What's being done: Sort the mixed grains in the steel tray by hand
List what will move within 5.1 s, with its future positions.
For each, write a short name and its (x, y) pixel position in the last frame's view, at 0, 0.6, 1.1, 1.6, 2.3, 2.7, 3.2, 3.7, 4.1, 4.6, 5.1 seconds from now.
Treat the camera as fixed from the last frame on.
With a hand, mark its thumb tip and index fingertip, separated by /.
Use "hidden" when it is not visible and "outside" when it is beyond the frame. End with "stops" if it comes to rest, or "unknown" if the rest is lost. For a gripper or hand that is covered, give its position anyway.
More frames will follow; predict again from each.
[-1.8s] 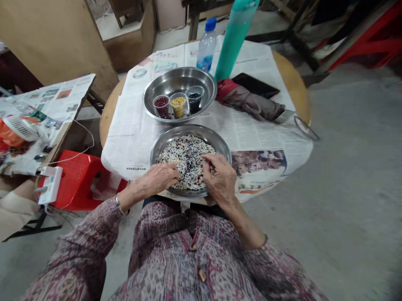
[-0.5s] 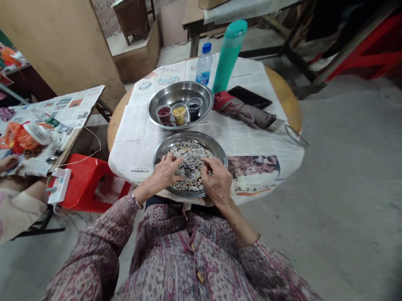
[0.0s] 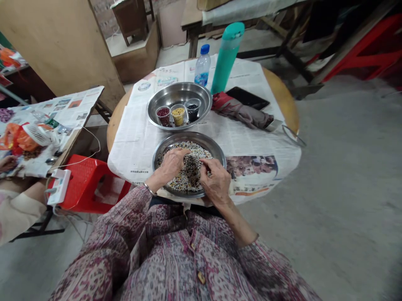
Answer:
left hand: (180, 157)/(190, 154) (190, 167)/(196, 170) (179, 162)/(182, 160) (191, 161)/(198, 160) (172, 171)/(174, 173) (170, 173)/(171, 174) stops
right hand: (204, 165)/(197, 160) (203, 165)/(197, 160) (203, 166)/(197, 160) (205, 166)/(198, 160) (202, 169)/(197, 161) (185, 177)/(180, 175) (188, 157)/(185, 155) (180, 179)/(174, 179) (184, 159)/(179, 159) (185, 178)/(179, 172) (180, 155)/(180, 151)

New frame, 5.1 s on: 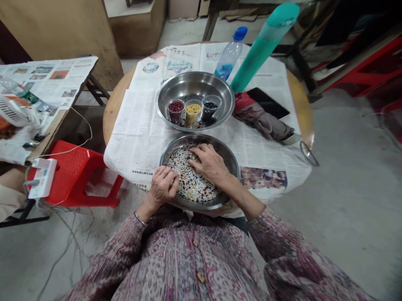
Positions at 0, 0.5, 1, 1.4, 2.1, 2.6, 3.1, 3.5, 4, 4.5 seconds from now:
left hand: (178, 177)/(180, 179) (178, 176)/(180, 179) (178, 177)/(179, 180) (175, 176)/(179, 176) (176, 177)/(180, 177) (175, 176)/(178, 175) (189, 188)/(187, 188) (190, 173)/(197, 163) (204, 177)/(206, 178) (207, 168)/(212, 166)
right hand: (190, 158)/(189, 153) (194, 194)/(189, 194) (183, 168)/(180, 163) (179, 191)/(174, 191) (195, 179)/(186, 174) (188, 160)/(186, 159) (204, 195)/(202, 199) (208, 170)/(199, 165) (221, 171)/(210, 160) (229, 169)/(217, 160)

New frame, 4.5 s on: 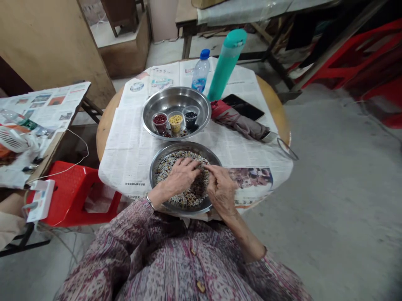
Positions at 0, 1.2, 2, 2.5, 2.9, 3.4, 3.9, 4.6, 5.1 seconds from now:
left hand: (196, 174)/(201, 172) (174, 169)/(178, 171) (185, 178)/(191, 179) (177, 189)/(175, 175) (192, 181)/(195, 183) (198, 180)/(204, 177) (187, 194)/(189, 176) (183, 197)/(183, 200) (191, 179)/(200, 177)

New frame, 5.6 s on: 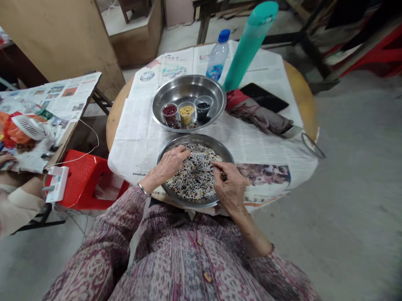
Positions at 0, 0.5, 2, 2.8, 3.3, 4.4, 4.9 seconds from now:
left hand: (180, 157)/(189, 158) (173, 172)/(178, 172) (171, 173)/(174, 169) (175, 174)/(172, 182) stops
right hand: (216, 168)/(209, 164) (191, 172)/(187, 165) (174, 164)/(172, 154) (196, 178)/(193, 179) (186, 173)/(180, 173) (186, 189)/(181, 191) (202, 169)/(204, 162)

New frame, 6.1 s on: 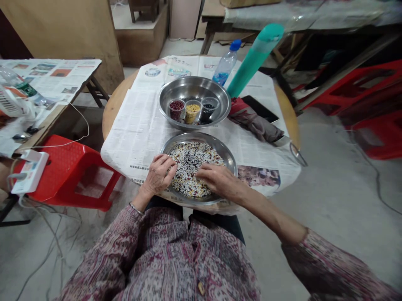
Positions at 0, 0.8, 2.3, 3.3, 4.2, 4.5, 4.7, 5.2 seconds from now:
left hand: (176, 166)/(177, 170) (176, 166)/(176, 170) (173, 166)/(175, 171) (188, 164)/(192, 159) (184, 172)/(191, 176) (195, 169)/(201, 162) (197, 162)/(202, 165) (206, 183)/(215, 184)
right hand: (199, 178)/(193, 181) (190, 167)/(185, 170) (210, 171)/(204, 171) (198, 164)/(193, 163) (211, 175)/(209, 181) (210, 171)/(208, 176) (212, 171)/(211, 176) (227, 168)/(220, 162)

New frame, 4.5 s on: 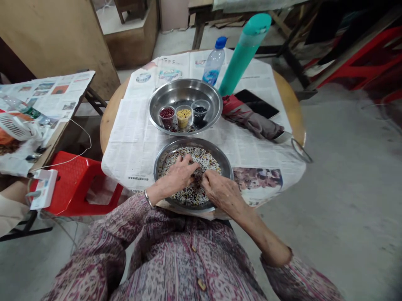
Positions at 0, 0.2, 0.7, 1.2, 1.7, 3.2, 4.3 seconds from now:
left hand: (191, 176)/(197, 168) (192, 169)/(199, 171) (203, 190)/(212, 190) (178, 159)/(183, 159) (176, 175)/(179, 175) (168, 180)/(174, 179) (168, 180)/(173, 178)
right hand: (206, 178)/(204, 183) (207, 178)/(207, 183) (220, 177)/(212, 171) (209, 179)/(204, 172) (187, 175)/(181, 174) (200, 198)/(196, 204) (191, 188)/(185, 180)

